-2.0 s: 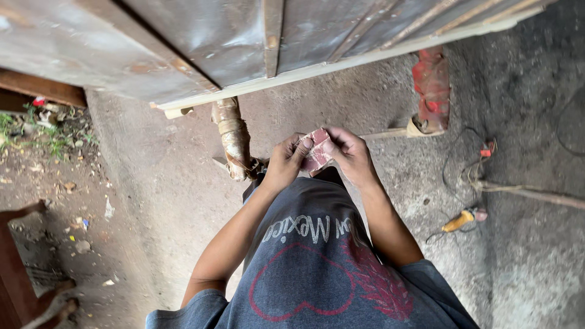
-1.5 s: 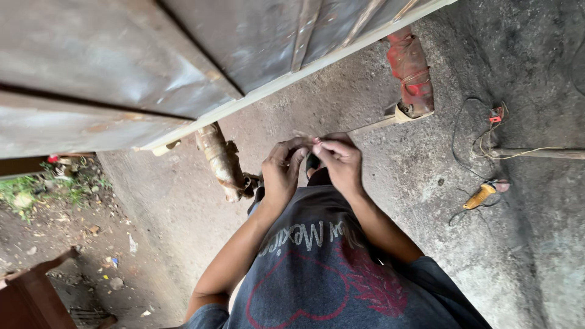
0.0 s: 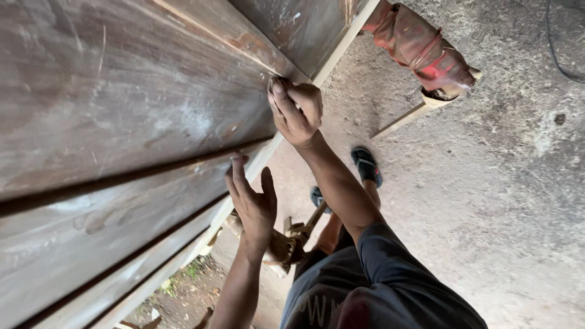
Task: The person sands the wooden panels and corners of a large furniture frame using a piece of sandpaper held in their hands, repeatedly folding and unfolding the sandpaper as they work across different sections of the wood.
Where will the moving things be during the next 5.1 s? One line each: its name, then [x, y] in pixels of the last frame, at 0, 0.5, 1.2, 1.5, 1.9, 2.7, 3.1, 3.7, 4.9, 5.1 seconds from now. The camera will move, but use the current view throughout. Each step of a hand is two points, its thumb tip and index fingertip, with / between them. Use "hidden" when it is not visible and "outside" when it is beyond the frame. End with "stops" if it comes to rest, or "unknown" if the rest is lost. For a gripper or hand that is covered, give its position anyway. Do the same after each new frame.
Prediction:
worn reddish sandpaper piece: [277, 84] [282, 97] [288, 85] [291, 96] [276, 84] [293, 90] [289, 87] [256, 54] [262, 83] [263, 87]
left hand: [267, 170]/[241, 155] [260, 166]/[241, 147] [258, 164]/[245, 146] [257, 161]/[245, 140] [259, 166]/[245, 145] [261, 158]/[249, 140] [259, 156]/[244, 136] [260, 157]/[245, 136] [260, 160]/[244, 139] [255, 161]/[239, 142]
right hand: [274, 90]/[280, 84] [279, 98]/[281, 92] [287, 93]/[287, 90] [285, 103]/[289, 98] [281, 98]/[283, 92] [289, 88]/[288, 82] [285, 81]/[286, 76] [257, 68]/[251, 68] [121, 33]/[98, 18] [256, 83]/[255, 78]

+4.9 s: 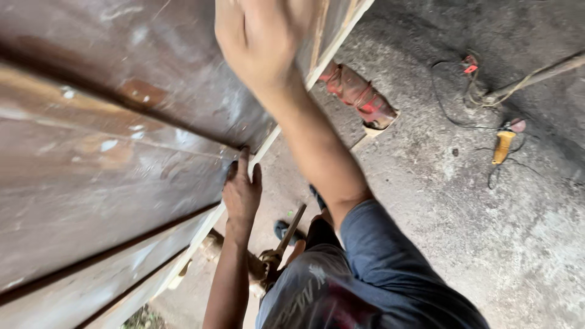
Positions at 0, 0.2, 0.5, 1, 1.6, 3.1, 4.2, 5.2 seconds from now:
worn reddish sandpaper piece: [270, 93] [270, 96] [310, 166] [330, 193] [350, 189] [287, 155] [299, 160] [292, 161]
left hand: [257, 164]/[245, 145] [254, 164]/[243, 147] [273, 169]/[263, 151] [323, 191]/[320, 183] [348, 187]/[350, 187] [293, 156]/[286, 156] [307, 161]/[298, 158] [299, 159]/[290, 160]
right hand: [239, 24]/[245, 10] [264, 95]/[266, 89] [305, 167]/[304, 161] [329, 195]/[326, 188] [354, 182]/[347, 176] [384, 153]/[377, 151] [382, 147]/[375, 145] [310, 148]/[301, 141]

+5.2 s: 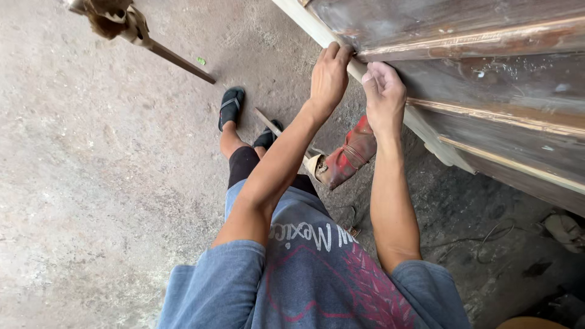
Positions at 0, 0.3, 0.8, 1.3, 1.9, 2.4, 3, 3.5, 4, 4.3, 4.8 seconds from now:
worn reddish sandpaper piece: [351, 53] [356, 53] [387, 47] [377, 43] [372, 46] [327, 98] [341, 122] [341, 131] [334, 133] [342, 132] [367, 109]
left hand: [352, 62]/[354, 50] [358, 64]/[362, 52] [374, 63]/[379, 47] [376, 52]/[384, 37] [373, 48]/[380, 35] [328, 78]/[324, 79] [342, 135]/[340, 103] [338, 131]/[337, 107] [332, 120]/[327, 117] [342, 130]/[340, 117] [372, 105]/[374, 98]
right hand: [368, 78]/[373, 66] [369, 75]/[375, 63] [374, 78]/[376, 62] [365, 93]/[372, 75] [360, 100]/[367, 85] [358, 110]/[366, 94] [343, 141]/[351, 115] [350, 136]/[341, 126] [333, 139]/[354, 119] [331, 145]/[343, 124] [368, 115]/[357, 105]

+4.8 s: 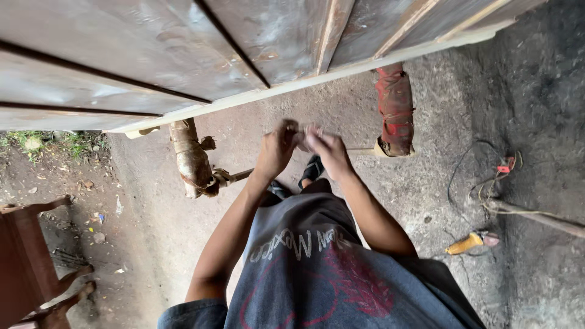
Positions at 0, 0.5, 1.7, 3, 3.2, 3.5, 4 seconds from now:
worn reddish sandpaper piece: [303, 137] [324, 78] [317, 80] [316, 124] [314, 143] [293, 142] [252, 183]
left hand: [298, 136]/[297, 129] [275, 122]/[271, 105] [260, 93]/[235, 48] [269, 89]/[230, 54] [274, 91]/[235, 56] [286, 146]/[282, 129] [239, 180]/[244, 181]
right hand: [308, 139]/[300, 137] [337, 75]/[333, 69] [316, 92]/[317, 70] [320, 127]/[316, 116] [321, 143]/[320, 138] [303, 143]/[298, 141] [263, 189]/[255, 183]

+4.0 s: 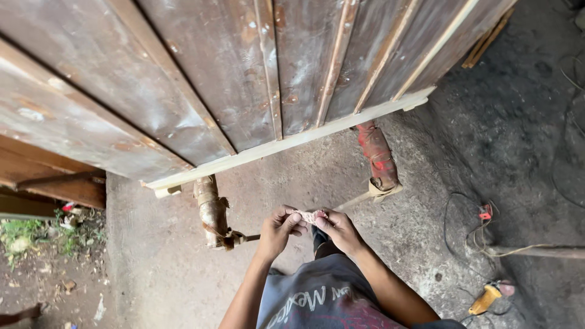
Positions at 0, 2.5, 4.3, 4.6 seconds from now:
worn reddish sandpaper piece: [308, 218] outside outside [298, 28]
right hand: [320, 220]/[310, 218] outside outside [283, 47]/[277, 25]

